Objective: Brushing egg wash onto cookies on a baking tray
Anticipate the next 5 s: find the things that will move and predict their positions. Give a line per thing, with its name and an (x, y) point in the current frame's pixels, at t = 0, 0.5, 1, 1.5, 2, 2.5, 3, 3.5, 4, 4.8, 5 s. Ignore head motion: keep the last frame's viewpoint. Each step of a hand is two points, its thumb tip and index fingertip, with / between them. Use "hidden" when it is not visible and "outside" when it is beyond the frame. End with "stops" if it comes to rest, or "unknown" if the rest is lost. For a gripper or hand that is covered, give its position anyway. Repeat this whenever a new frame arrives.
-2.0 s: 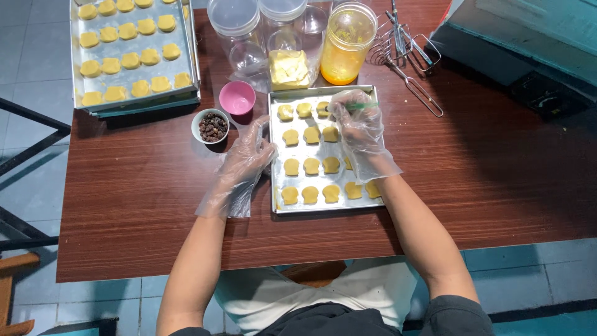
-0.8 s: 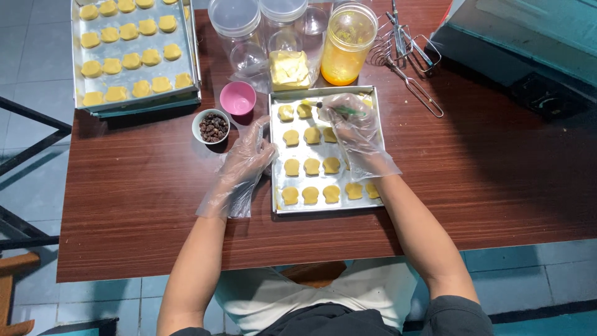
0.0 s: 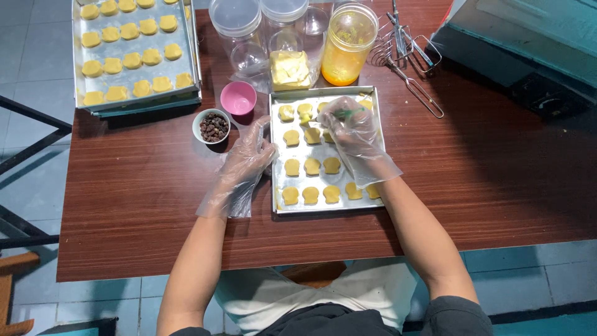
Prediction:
green-handled pastry brush: (331, 116) (337, 109) (329, 113) (331, 110) (340, 105) (345, 109) (336, 114) (332, 112) (331, 119) (341, 107) (329, 117)
right hand: (324, 113)/(324, 114) (328, 106)/(327, 110) (324, 108)/(324, 108) (322, 107)/(323, 107) (331, 100)/(334, 101) (334, 101)/(338, 108) (326, 108)/(327, 116) (315, 113)/(324, 112) (317, 116)/(324, 118) (322, 107)/(335, 107) (317, 114)/(320, 115)

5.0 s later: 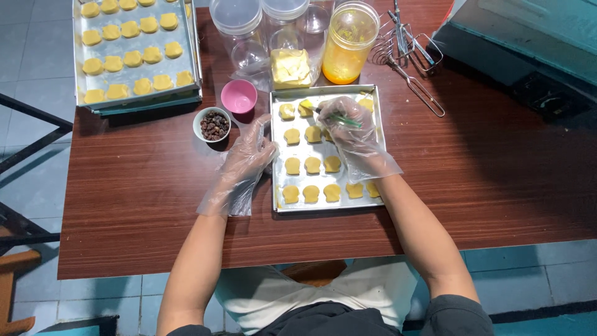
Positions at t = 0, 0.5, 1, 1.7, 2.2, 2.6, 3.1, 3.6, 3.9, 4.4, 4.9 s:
green-handled pastry brush: (330, 115) (336, 111) (337, 109) (340, 103) (338, 106) stops
right hand: (318, 112)/(321, 113) (318, 107)/(326, 104) (320, 104)/(327, 101) (326, 98)/(330, 96) (329, 99)/(332, 95) (324, 102)/(324, 100) (326, 100)/(329, 96) (327, 101)/(329, 98) (332, 100)/(335, 102) (326, 104)/(324, 107) (324, 107)/(324, 106)

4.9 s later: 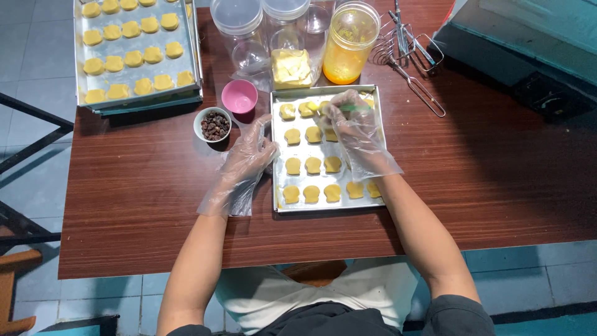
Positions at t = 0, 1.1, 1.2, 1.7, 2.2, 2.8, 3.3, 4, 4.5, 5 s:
green-handled pastry brush: (336, 108) (329, 112) (330, 111) (330, 109) (338, 104) (342, 102) (349, 104) (337, 105) (336, 111) (330, 109)
right hand: (324, 107)/(324, 106) (320, 112)/(318, 110) (322, 111)/(318, 111) (323, 108)/(321, 108) (325, 100)/(327, 102) (329, 98)/(330, 102) (334, 94)/(337, 96) (329, 101)/(331, 100) (325, 105)/(323, 110) (323, 109)/(321, 111)

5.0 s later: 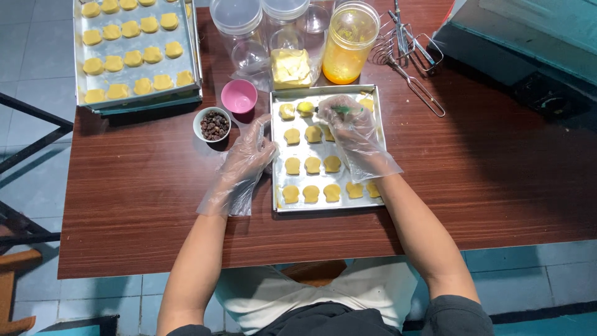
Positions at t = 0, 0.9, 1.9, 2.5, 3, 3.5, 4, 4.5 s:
green-handled pastry brush: (329, 109) (346, 106) (338, 111) (336, 112) (333, 111) (334, 107) (339, 103) (344, 102)
right hand: (323, 109)/(321, 111) (333, 101)/(335, 104) (326, 106)/(327, 110) (327, 104)/(325, 108) (324, 107)/(320, 111) (325, 103)/(323, 106) (324, 97)/(331, 99) (334, 96)/(337, 98)

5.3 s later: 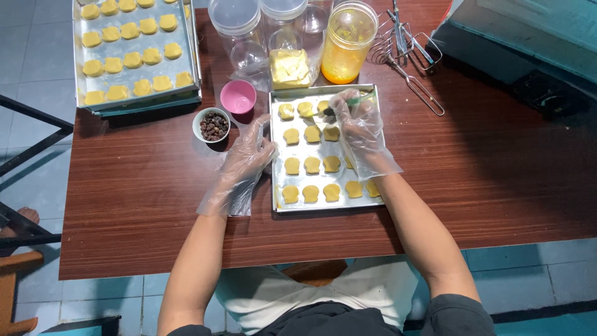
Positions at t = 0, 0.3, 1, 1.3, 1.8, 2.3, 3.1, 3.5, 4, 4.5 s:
green-handled pastry brush: (341, 106) (346, 102) (344, 101) (349, 103) (348, 103) (348, 101) (333, 107) (327, 106) (327, 108) (328, 100)
right hand: (329, 96)/(335, 99) (333, 93)/(337, 97) (337, 90)/(341, 94) (344, 85)/(347, 89) (339, 82)/(343, 85) (344, 88)/(344, 91) (326, 104)/(326, 107) (319, 105)/(318, 102) (317, 106)/(319, 100) (317, 96)/(316, 90)

